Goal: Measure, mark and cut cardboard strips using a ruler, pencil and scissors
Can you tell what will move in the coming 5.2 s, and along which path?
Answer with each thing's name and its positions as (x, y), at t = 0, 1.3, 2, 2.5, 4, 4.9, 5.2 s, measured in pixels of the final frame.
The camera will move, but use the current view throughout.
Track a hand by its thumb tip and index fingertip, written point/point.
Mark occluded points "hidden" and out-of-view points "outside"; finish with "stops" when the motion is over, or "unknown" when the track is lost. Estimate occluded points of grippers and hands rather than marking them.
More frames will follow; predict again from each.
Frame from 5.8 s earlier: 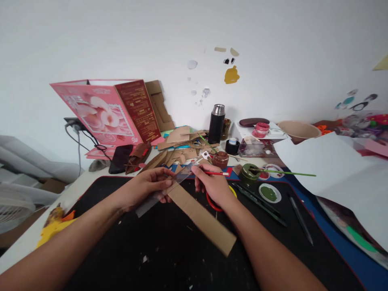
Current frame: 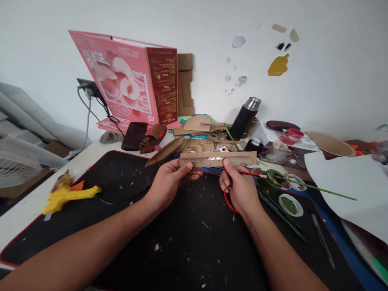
brown cardboard strip: (218, 158) (212, 156) (219, 165) (219, 167) (220, 168) (218, 166) (218, 165)
clear plastic ruler: (218, 162) (210, 159) (217, 170) (218, 171) (219, 172) (216, 169) (217, 169)
red pencil: (243, 171) (244, 185) stops
left hand: (197, 163)/(196, 167) (194, 160)/(192, 161) (202, 168)/(201, 170) (204, 170)/(201, 172) (204, 171)/(202, 172) (200, 167)/(197, 168) (200, 167)/(198, 168)
right hand: (224, 157)/(229, 184) (223, 165)/(212, 173) (220, 167)/(210, 174) (223, 165)/(212, 174) stops

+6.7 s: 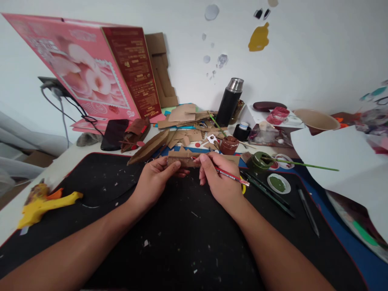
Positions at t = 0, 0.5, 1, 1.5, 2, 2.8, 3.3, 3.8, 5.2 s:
red pencil: (222, 171) (223, 173) (222, 172) (222, 173) (225, 173) (225, 173) (221, 174) (213, 178) (220, 173)
right hand: (200, 155)/(196, 167) (202, 154)/(195, 164) (201, 155)/(194, 164) (199, 155)/(195, 167) (203, 153)/(194, 162) (202, 154)/(194, 163) (198, 156)/(194, 169) (191, 164)/(186, 170) (197, 157)/(193, 166)

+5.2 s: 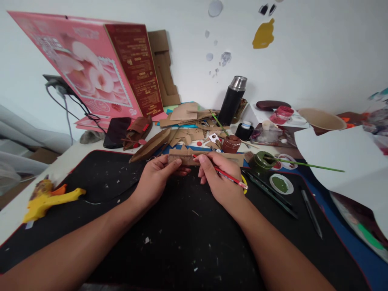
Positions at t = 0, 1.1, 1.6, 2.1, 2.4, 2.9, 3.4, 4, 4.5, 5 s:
brown cardboard strip: (206, 156) (183, 128) (197, 140) (195, 141) (194, 140) (193, 139) (193, 140) (195, 142) stops
clear plastic ruler: (204, 160) (183, 133) (196, 147) (195, 149) stops
red pencil: (221, 172) (220, 169) (231, 158) (230, 160) (231, 161) (229, 162) stops
left hand: (186, 160)/(187, 161) (162, 140)/(159, 143) (174, 149)/(172, 150) (174, 151)/(173, 149) (173, 149)/(171, 148) (173, 150)/(172, 148) (173, 149)/(172, 148) (173, 150)/(173, 149) stops
right hand: (199, 155)/(194, 165) (200, 153)/(193, 165) (214, 141)/(208, 165) (210, 143)/(208, 166) (209, 144)/(205, 162) (209, 144)/(205, 163) (208, 144)/(206, 165) stops

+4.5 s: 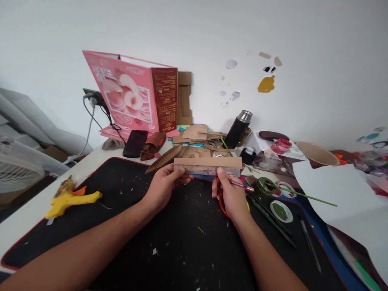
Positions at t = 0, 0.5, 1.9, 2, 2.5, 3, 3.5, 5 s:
brown cardboard strip: (208, 163) (208, 164) (204, 163) (207, 167) (204, 169) (198, 170) (204, 166) (203, 165)
clear plastic ruler: (207, 171) (207, 170) (210, 172) (214, 175) (212, 176) (209, 175) (216, 173) (219, 173)
left hand: (189, 168)/(188, 169) (188, 168)/(188, 168) (186, 164)/(182, 164) (188, 165)/(185, 166) (193, 172)/(192, 172) (189, 168)/(185, 168) (190, 167)/(189, 174) (181, 162)/(186, 166)

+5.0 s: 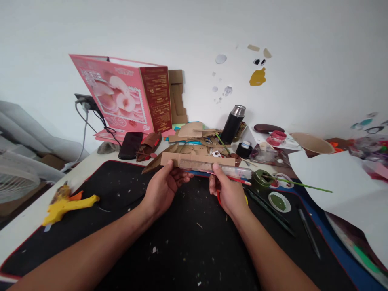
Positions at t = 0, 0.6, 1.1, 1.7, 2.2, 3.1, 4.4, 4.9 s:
brown cardboard strip: (198, 161) (196, 163) (196, 165) (197, 165) (192, 163) (188, 160) (181, 155) (181, 153)
clear plastic ruler: (214, 168) (214, 170) (214, 170) (214, 170) (209, 167) (204, 165) (198, 159) (197, 161)
red pencil: (229, 179) (226, 179) (227, 179) (227, 179) (229, 179) (230, 178) (232, 177) (234, 189)
left hand: (176, 159)/(181, 164) (187, 168)/(187, 169) (188, 167)/(188, 170) (188, 167)/(187, 169) (184, 165)/(182, 168) (180, 162)/(178, 164) (175, 158)/(172, 160) (174, 156)/(169, 158)
right hand: (213, 162)/(211, 183) (211, 164)/(209, 186) (212, 163)/(210, 186) (212, 163)/(210, 187) (213, 163)/(211, 183) (214, 162)/(212, 179) (218, 160)/(216, 176) (214, 166)/(213, 187)

